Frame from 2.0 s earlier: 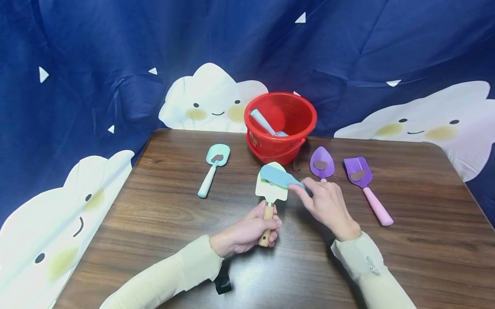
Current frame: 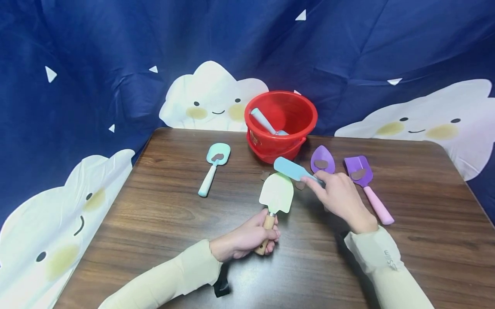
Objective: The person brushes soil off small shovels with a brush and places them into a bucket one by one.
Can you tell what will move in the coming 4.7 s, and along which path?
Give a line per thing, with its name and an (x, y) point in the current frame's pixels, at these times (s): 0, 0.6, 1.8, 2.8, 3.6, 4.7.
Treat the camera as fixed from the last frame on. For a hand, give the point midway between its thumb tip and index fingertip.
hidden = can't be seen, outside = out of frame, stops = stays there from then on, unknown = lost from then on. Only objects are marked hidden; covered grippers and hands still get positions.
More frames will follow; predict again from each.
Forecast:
light blue brush: (295, 172) (278, 191) (287, 191) (300, 167) (277, 193) (287, 176)
light green shovel with wooden handle: (274, 208) (271, 203) (270, 199) (277, 204) (276, 204) (275, 198)
left hand: (285, 230) (283, 224) (284, 217) (288, 226) (292, 223) (288, 219)
right hand: (315, 185) (302, 200) (313, 199) (322, 178) (303, 198) (312, 186)

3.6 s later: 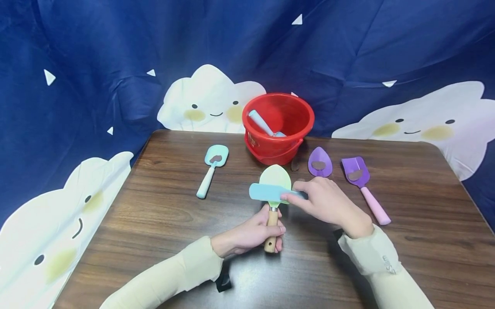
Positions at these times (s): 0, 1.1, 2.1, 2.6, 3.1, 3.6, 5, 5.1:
light blue brush: (275, 194) (285, 176) (293, 164) (273, 191) (294, 164) (284, 181) (302, 169) (304, 168)
right hand: (300, 199) (309, 187) (316, 178) (297, 199) (310, 176) (305, 191) (321, 182) (323, 181)

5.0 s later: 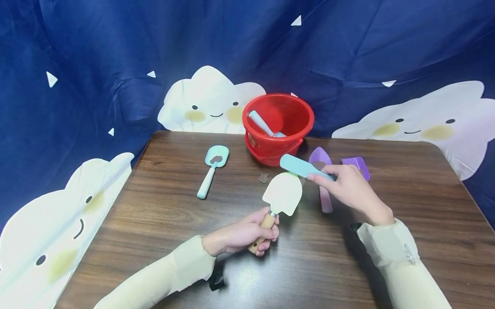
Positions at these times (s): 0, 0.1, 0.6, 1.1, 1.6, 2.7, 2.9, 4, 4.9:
light blue brush: (302, 169) (304, 168) (304, 172) (300, 176) (297, 178) (299, 178) (299, 178) (303, 181) (301, 184)
light green shovel with wooden handle: (277, 207) (277, 207) (257, 182) (249, 145) (264, 131) stops
left hand: (284, 229) (283, 230) (264, 199) (251, 158) (258, 142) (253, 133) (236, 145) (215, 183) (224, 189)
right hand: (321, 182) (323, 181) (324, 185) (321, 187) (315, 189) (317, 189) (317, 190) (325, 193) (321, 195)

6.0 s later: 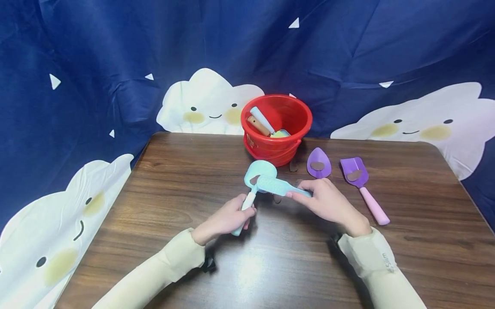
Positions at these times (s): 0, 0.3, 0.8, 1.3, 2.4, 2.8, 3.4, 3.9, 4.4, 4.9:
light blue brush: (279, 187) (276, 189) (275, 190) (277, 189) (275, 191) (278, 183) (289, 169) (276, 187) (277, 182) (274, 173)
mint shovel with white handle: (254, 191) (256, 194) (259, 199) (262, 202) (261, 200) (260, 197) (264, 197) (259, 195) (255, 198) (251, 198)
lobed brown soil piece: (254, 179) hidden hidden hidden (268, 182) (270, 181) (273, 180) (266, 175) (264, 177) (262, 178)
left hand: (260, 211) (262, 215) (269, 218) (273, 219) (273, 218) (271, 218) (275, 220) (273, 217) (269, 219) (266, 219)
right hand: (298, 197) (298, 199) (298, 200) (300, 198) (300, 199) (299, 193) (304, 182) (301, 196) (299, 191) (293, 182)

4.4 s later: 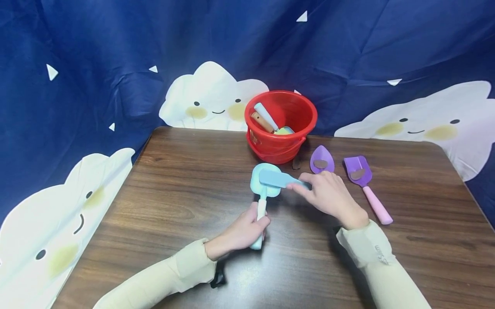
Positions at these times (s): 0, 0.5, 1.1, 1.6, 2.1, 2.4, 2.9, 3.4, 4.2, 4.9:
light blue brush: (281, 180) (279, 171) (277, 183) (278, 176) (285, 166) (282, 169) (281, 175) (283, 169) (285, 172) (302, 157)
right hand: (303, 190) (298, 180) (300, 192) (301, 186) (304, 178) (301, 182) (300, 184) (301, 183) (306, 184) (320, 172)

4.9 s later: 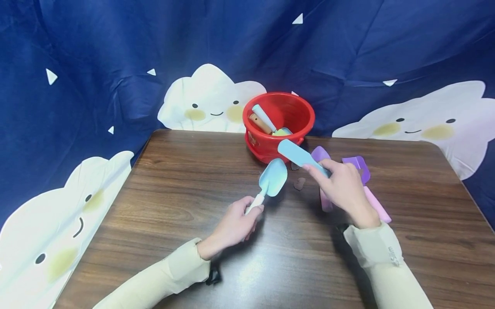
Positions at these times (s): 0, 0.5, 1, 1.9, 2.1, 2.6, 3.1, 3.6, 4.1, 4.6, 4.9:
light blue brush: (299, 157) (302, 156) (290, 165) (268, 185) (270, 182) (293, 159) (278, 180) (292, 166) (278, 184) (294, 169) (295, 163)
left hand: (268, 209) (266, 205) (268, 206) (275, 216) (274, 216) (276, 219) (274, 208) (271, 218) (276, 212) (270, 218) (272, 219)
right hand: (318, 172) (322, 174) (309, 179) (288, 195) (291, 191) (311, 175) (301, 191) (310, 181) (303, 195) (312, 183) (312, 178)

